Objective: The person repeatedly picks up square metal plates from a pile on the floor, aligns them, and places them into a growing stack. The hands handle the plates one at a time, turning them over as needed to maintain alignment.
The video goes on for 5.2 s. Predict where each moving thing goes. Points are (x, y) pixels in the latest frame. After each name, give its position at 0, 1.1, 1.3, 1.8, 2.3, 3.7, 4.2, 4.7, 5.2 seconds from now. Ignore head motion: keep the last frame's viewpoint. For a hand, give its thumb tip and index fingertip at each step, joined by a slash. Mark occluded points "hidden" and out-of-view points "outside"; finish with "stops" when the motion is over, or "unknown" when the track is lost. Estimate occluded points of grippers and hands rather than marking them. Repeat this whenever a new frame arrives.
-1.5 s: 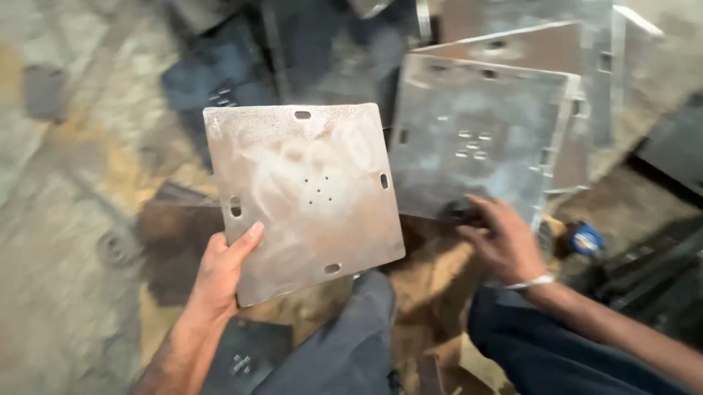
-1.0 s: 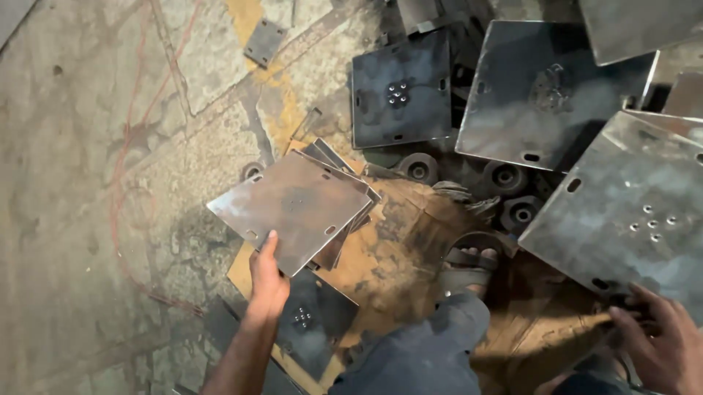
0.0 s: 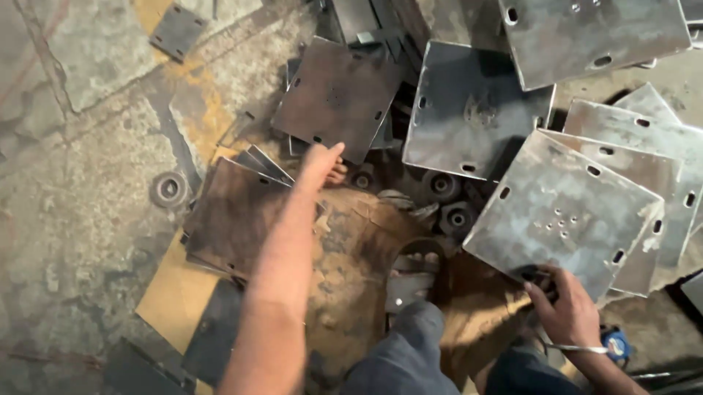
rusty brown square metal plate: (337, 99) (380, 113) stops
gray square metal plate with bright scuffed center: (588, 16) (618, 48) (579, 169) (550, 282) (547, 259) (538, 242) (540, 242) (527, 236) (546, 250)
left hand: (336, 141)/(336, 155) (543, 103)/(542, 86) (500, 200)/(503, 193) (496, 280)/(488, 276) (466, 264)/(449, 227) (461, 283)/(451, 252) (460, 281)/(451, 260) (446, 280)/(434, 262) (457, 289)/(441, 270)
right hand: (528, 290)/(541, 271) (552, 307)/(546, 294) (660, 320)/(597, 294) (602, 333)/(605, 317) (618, 333)/(658, 323) (557, 353)/(596, 324) (562, 352)/(587, 340) (555, 350)/(582, 336) (559, 359)/(584, 349)

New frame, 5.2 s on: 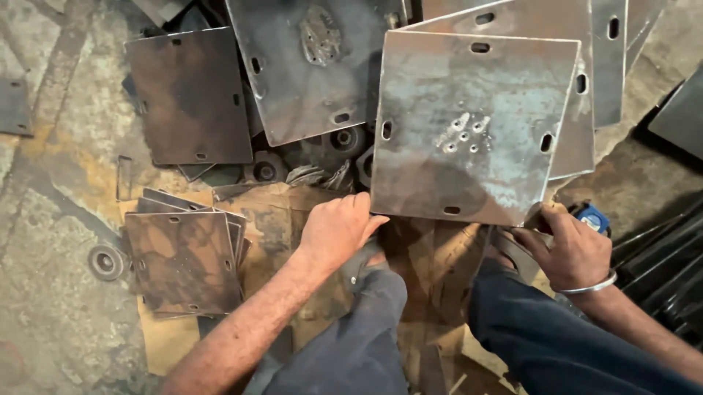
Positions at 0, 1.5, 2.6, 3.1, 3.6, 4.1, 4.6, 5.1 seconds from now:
gray square metal plate with bright scuffed center: (467, 129) (451, 126) (465, 128) (459, 125) (477, 135) (476, 134) (465, 140) (462, 140)
left hand: (386, 220)/(360, 211) (380, 128)/(371, 120) (392, 190)/(372, 158) (394, 211)/(404, 222) (379, 130)/(382, 139) (411, 207)/(373, 160) (407, 225)/(370, 176) (395, 223)/(371, 184)
right hand: (517, 233)/(537, 213) (547, 137)/(554, 131) (496, 93)/(513, 30) (531, 54)/(548, 27) (553, 171)/(593, 160) (523, 214)/(562, 176) (524, 218)/(557, 171) (518, 237)/(558, 189)

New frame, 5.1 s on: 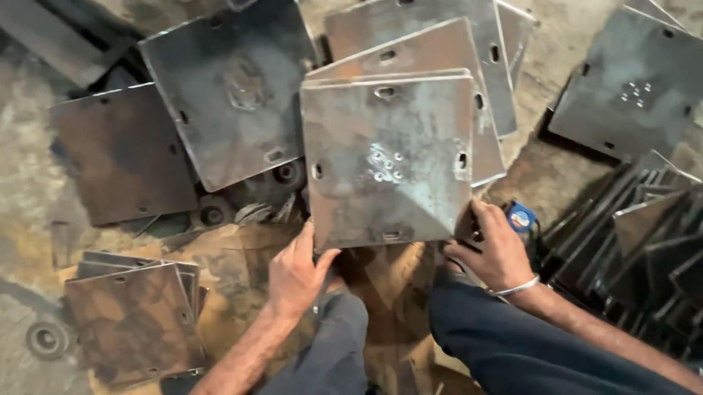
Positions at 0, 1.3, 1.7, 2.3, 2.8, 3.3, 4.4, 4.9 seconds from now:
gray square metal plate with bright scuffed center: (388, 165) (387, 156) (387, 156) (387, 155) (389, 158) (388, 156) (297, 191) (70, 352)
left hand: (338, 251)/(310, 218) (335, 247)/(315, 229) (332, 246)/(313, 235) (332, 246)/(307, 240) (335, 248)/(312, 243) (336, 245)/(311, 240) (276, 210)/(282, 213) (83, 380)/(88, 368)
right hand: (450, 245)/(474, 197) (452, 237)/(467, 197) (448, 236)/(468, 205) (453, 232)/(469, 206) (446, 239)/(471, 201) (447, 237)/(471, 199) (407, 228)/(413, 197) (399, 215)/(397, 192)

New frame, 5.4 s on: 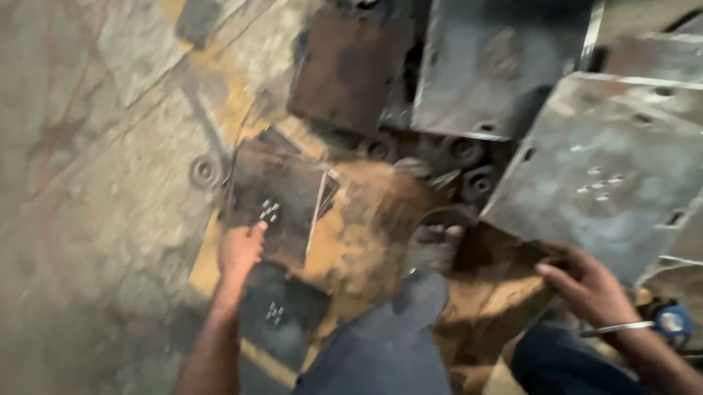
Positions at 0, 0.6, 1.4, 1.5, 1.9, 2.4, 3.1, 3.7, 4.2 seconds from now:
gray square metal plate with bright scuffed center: (272, 208) (292, 237) stops
gray square metal plate with dark center patch: hidden outside (618, 109) (599, 174) (570, 257) (563, 239) (566, 230) (568, 225) (571, 222)
left hand: (264, 226)/(261, 246) (605, 25)/outside (562, 200)/(565, 192) (560, 245)/(560, 239) (525, 335)/(540, 290) (468, 283)/(454, 220) (467, 272)/(462, 244) (469, 270)/(458, 245) (471, 269)/(454, 254)
right hand: (543, 275)/(541, 255) (525, 320)/(521, 299) outside/(656, 215) (675, 225)/(637, 214) (626, 311)/(608, 298) (646, 321)/(682, 316) (582, 337)/(641, 309) (586, 335)/(643, 301) (589, 330)/(634, 317)

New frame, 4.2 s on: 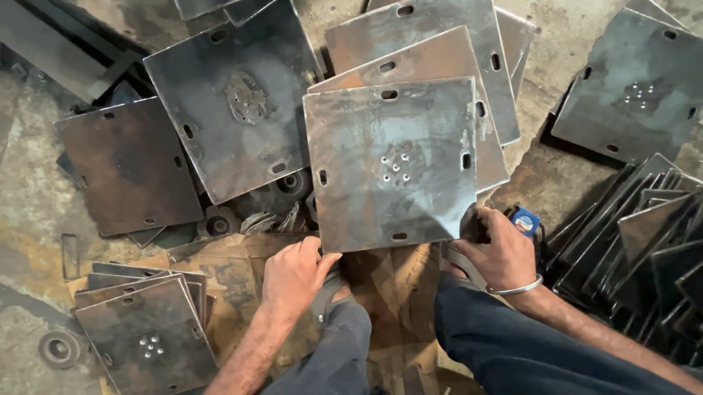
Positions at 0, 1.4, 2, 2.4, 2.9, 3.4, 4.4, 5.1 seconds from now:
left hand: (338, 256)/(317, 253) (343, 256)/(320, 226) (325, 195)/(309, 173) (326, 190)/(312, 166) (319, 175)/(307, 181) (316, 176)/(301, 183) (389, 259)/(389, 246) (390, 252)/(389, 245)
right hand: (457, 244)/(479, 213) (455, 242)/(480, 201) (467, 173)/(474, 158) (469, 160)/(479, 156) (465, 160)/(481, 156) (463, 160)/(478, 156) (383, 99)/(387, 89) (378, 102)/(388, 93)

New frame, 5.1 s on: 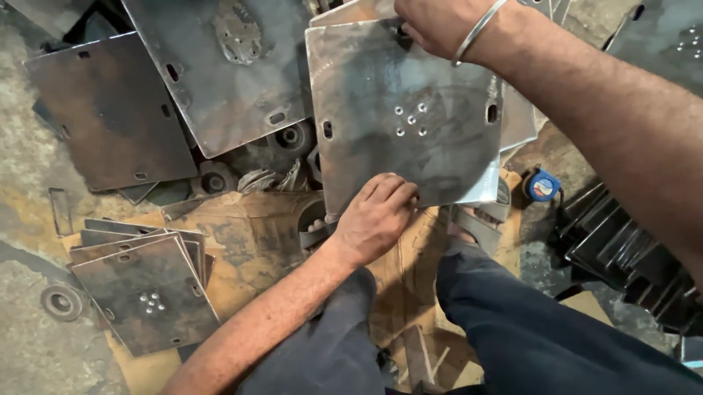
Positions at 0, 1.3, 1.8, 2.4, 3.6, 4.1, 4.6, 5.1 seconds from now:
gray square metal plate with dark center patch: (409, 117) (414, 133) (413, 145) (413, 142) (409, 95) (402, 123) (404, 117) (405, 117)
left hand: (409, 209)/(407, 201) (336, 160)/(327, 149) (338, 175)/(326, 162) (338, 173)/(325, 159) (398, 209)/(404, 188) (398, 220)/(404, 204) (402, 212)/(405, 196) (401, 214)/(408, 196)
right hand: (407, 30)/(420, 19) (486, 144)/(502, 121) (482, 155)/(498, 134) (481, 150)/(496, 129) (425, 40)/(424, 36) unknown

